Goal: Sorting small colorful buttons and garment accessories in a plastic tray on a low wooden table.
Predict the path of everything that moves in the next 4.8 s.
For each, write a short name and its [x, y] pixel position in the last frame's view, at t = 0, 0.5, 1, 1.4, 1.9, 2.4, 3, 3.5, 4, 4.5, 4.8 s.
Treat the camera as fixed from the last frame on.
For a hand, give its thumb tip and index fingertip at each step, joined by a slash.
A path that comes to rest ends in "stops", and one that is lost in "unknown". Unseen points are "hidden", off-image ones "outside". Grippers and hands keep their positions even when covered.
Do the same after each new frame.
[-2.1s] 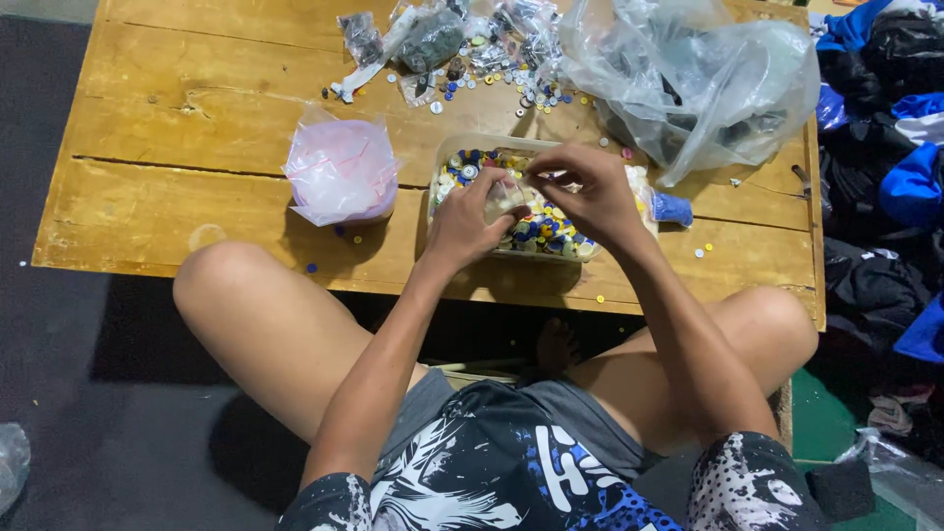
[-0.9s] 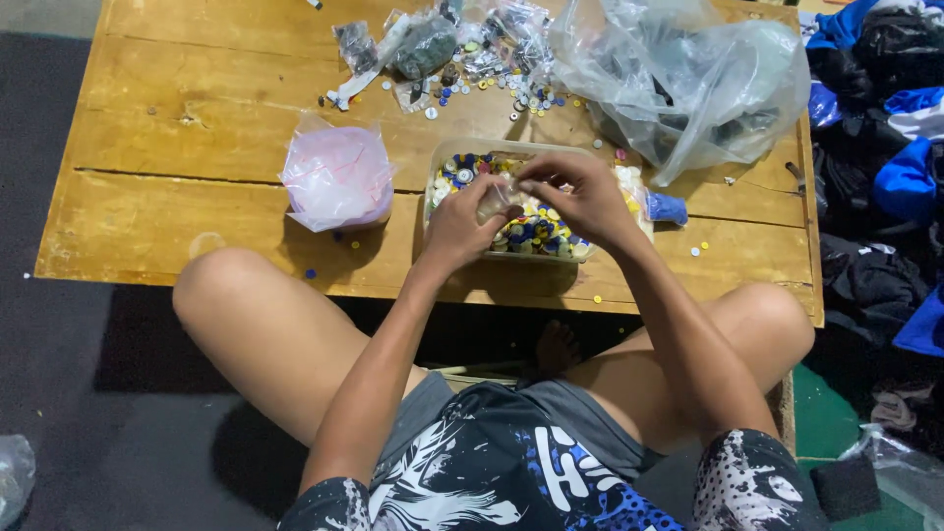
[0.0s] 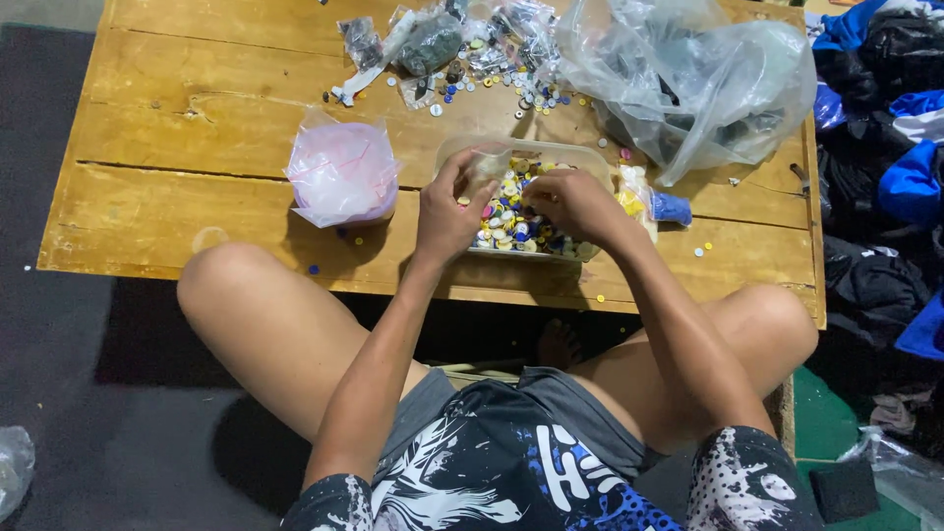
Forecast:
small clear zip bag of cream buttons: [484, 171] [506, 187] [503, 192] [484, 180] [487, 183] [489, 184] [505, 203] [507, 202] [496, 189] [490, 182] [503, 197]
left hand: [495, 187]/[478, 152] [509, 213]/[510, 182] [524, 208]/[508, 190] [512, 189]/[488, 178] [512, 188]/[497, 174] [513, 184]/[501, 176] [523, 224]/[517, 190] [509, 225]/[521, 180] [512, 202]/[508, 168] [509, 196]/[502, 174] [527, 214]/[514, 194]
right hand: [530, 203]/[524, 198] [538, 170]/[543, 152] [544, 163]/[534, 152] [535, 212]/[530, 198] [550, 198]/[544, 181] [551, 197]/[556, 186] [535, 182]/[541, 172] [540, 168]/[531, 171] [575, 181]/[569, 174] [575, 194]/[569, 191] [537, 173]/[533, 160]

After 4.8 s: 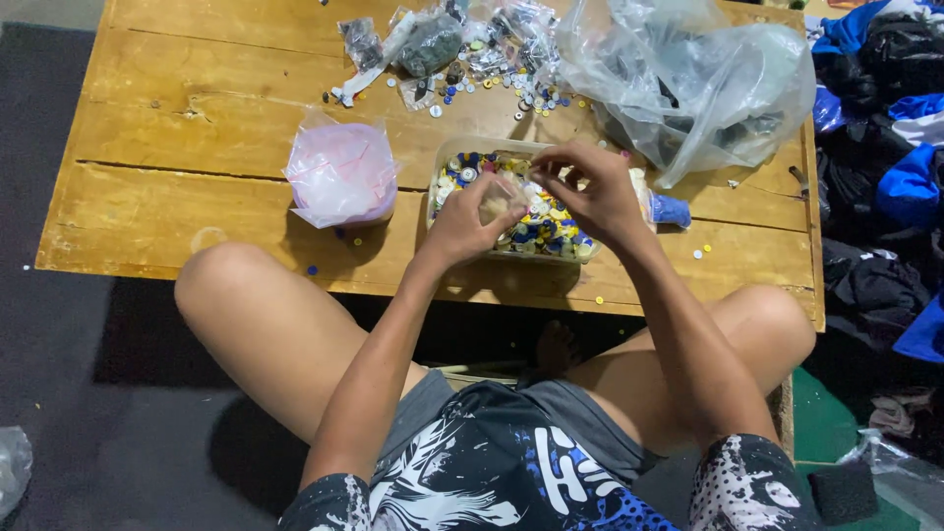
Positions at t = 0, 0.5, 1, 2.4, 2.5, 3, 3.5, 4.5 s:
small clear zip bag of cream buttons: [501, 199] [499, 200] [497, 191] [498, 199] [483, 196] [430, 175] [431, 178] [501, 192]
left hand: [525, 216]/[513, 196] [507, 222]/[510, 194] [500, 215]/[504, 181] [491, 221]/[494, 209] [488, 220]/[487, 199] [462, 175]/[434, 165] [464, 172]/[436, 167] [519, 209]/[504, 176]
right hand: [535, 175]/[531, 162] [515, 187]/[509, 177] [519, 192]/[515, 188] [517, 174]/[503, 167] [526, 142]/[505, 135] [465, 171]/[451, 161] [475, 197]/[468, 188] [542, 173]/[541, 153]

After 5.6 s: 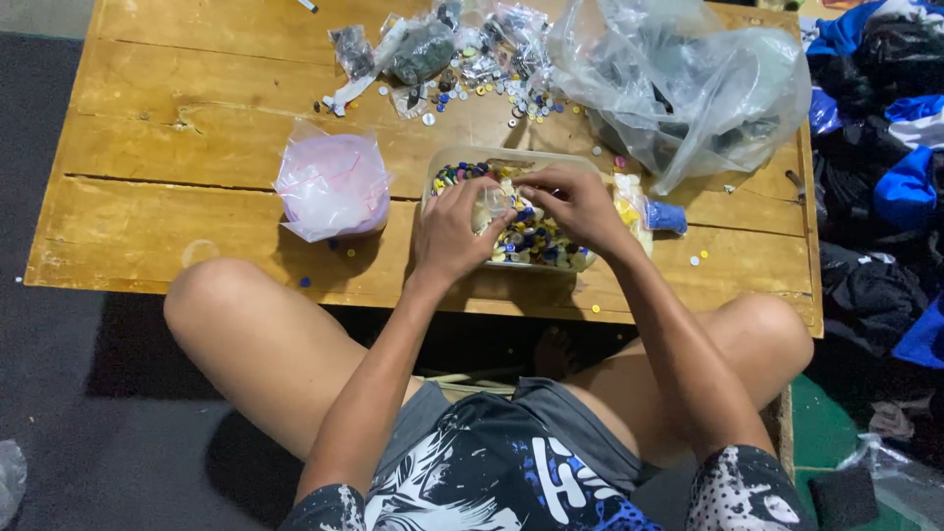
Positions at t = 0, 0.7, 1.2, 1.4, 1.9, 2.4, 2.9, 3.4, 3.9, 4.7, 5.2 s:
left hand: [510, 219]/[498, 189] [511, 223]/[499, 193] [505, 232]/[498, 197] [502, 237]/[500, 202] [493, 204]/[483, 185] [497, 209]/[487, 188] [499, 209]/[487, 187] [496, 215]/[487, 190] [500, 221]/[492, 190] [500, 238]/[499, 203] [507, 207]/[485, 185]
right hand: [523, 191]/[514, 179] [530, 220]/[532, 207] [522, 198]/[525, 189] [514, 207]/[504, 197] [517, 237]/[495, 209] [523, 222]/[510, 207] [535, 198]/[529, 186] [547, 172]/[533, 175] [545, 165]/[528, 164] [515, 196]/[512, 194] [559, 186]/[552, 175]

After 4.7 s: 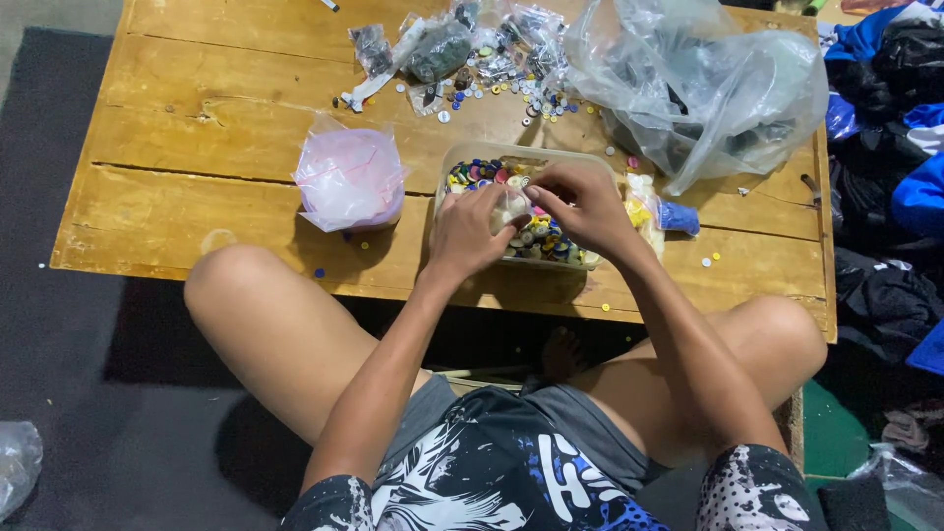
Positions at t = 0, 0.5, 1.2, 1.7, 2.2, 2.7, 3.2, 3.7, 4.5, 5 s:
small clear zip bag of cream buttons: [510, 207] [487, 195] [497, 187] [487, 193] [520, 201] [522, 212] [516, 219] [523, 215] [513, 203] [512, 199]
left hand: [512, 232]/[512, 197] [520, 199]/[499, 178] [514, 206]/[502, 177] [500, 198]/[500, 171] [514, 223]/[526, 189] [530, 235]/[531, 194] [533, 227]/[541, 190] [521, 222]/[529, 198] [534, 230]/[524, 197] [521, 229]/[516, 208]
right hand: [528, 189]/[525, 187] [571, 180]/[565, 169] [566, 193]/[559, 178] [567, 186]/[554, 184] [552, 192]/[552, 174] [543, 205]/[536, 191] [535, 206]/[534, 202] stops

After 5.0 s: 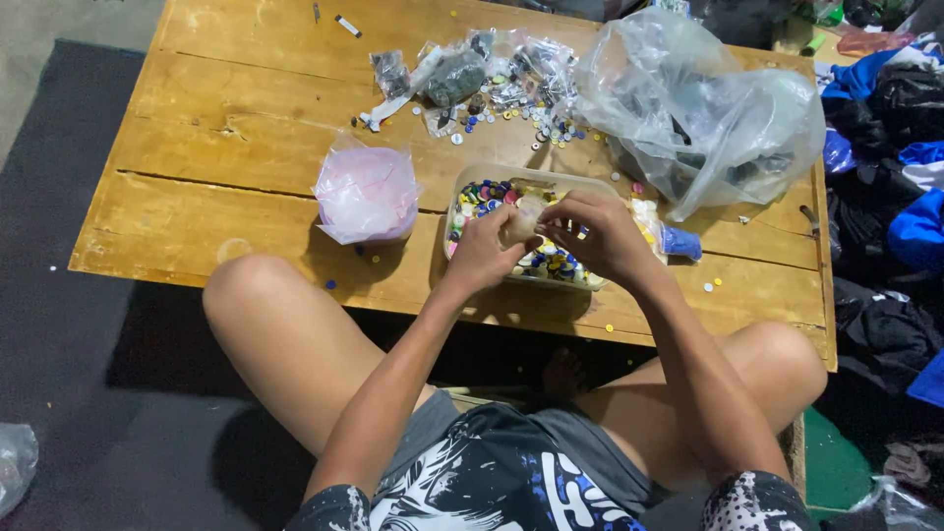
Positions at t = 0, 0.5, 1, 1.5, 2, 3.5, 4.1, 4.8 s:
small clear zip bag of cream buttons: [524, 218] [518, 216] [512, 214] [512, 213] [512, 217] [507, 216] [534, 234] [506, 200]
left hand: [530, 248]/[526, 227] [525, 237]/[519, 214] [525, 229]/[518, 207] [531, 221]/[520, 218] [541, 211]/[534, 200] [533, 217]/[522, 201] [561, 252]/[550, 218] [526, 194]/[516, 193]
right hand: [546, 230]/[542, 222] [562, 209]/[562, 191] [545, 235]/[541, 222] [554, 223]/[545, 207] [555, 226]/[552, 211] [584, 212]/[571, 196] [557, 218]/[550, 199] [518, 245]/[515, 209]

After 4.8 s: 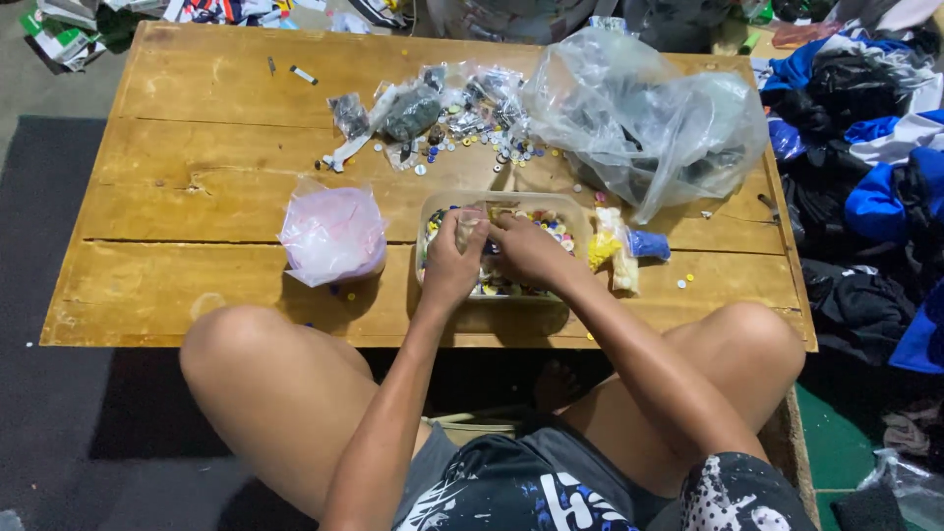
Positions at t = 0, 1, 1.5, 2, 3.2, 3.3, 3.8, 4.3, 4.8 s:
small clear zip bag of cream buttons: [469, 226] [460, 213] [470, 220] [488, 225] [471, 227] [472, 227] [462, 224] stops
left hand: [487, 218]/[480, 218] [486, 206]/[471, 206] [495, 217]/[482, 211] [511, 236]/[498, 219] [487, 237]/[473, 201] [495, 234]/[470, 202] [486, 222]/[472, 210] [478, 218]/[472, 205] [478, 212]/[468, 206]
right hand: [491, 267]/[484, 232] [533, 218]/[507, 208] [516, 231]/[502, 227] [512, 205]/[510, 186] [500, 269]/[489, 245] [505, 261]/[492, 247] [522, 223]/[513, 216] [544, 217]/[521, 205] [529, 224]/[513, 217]

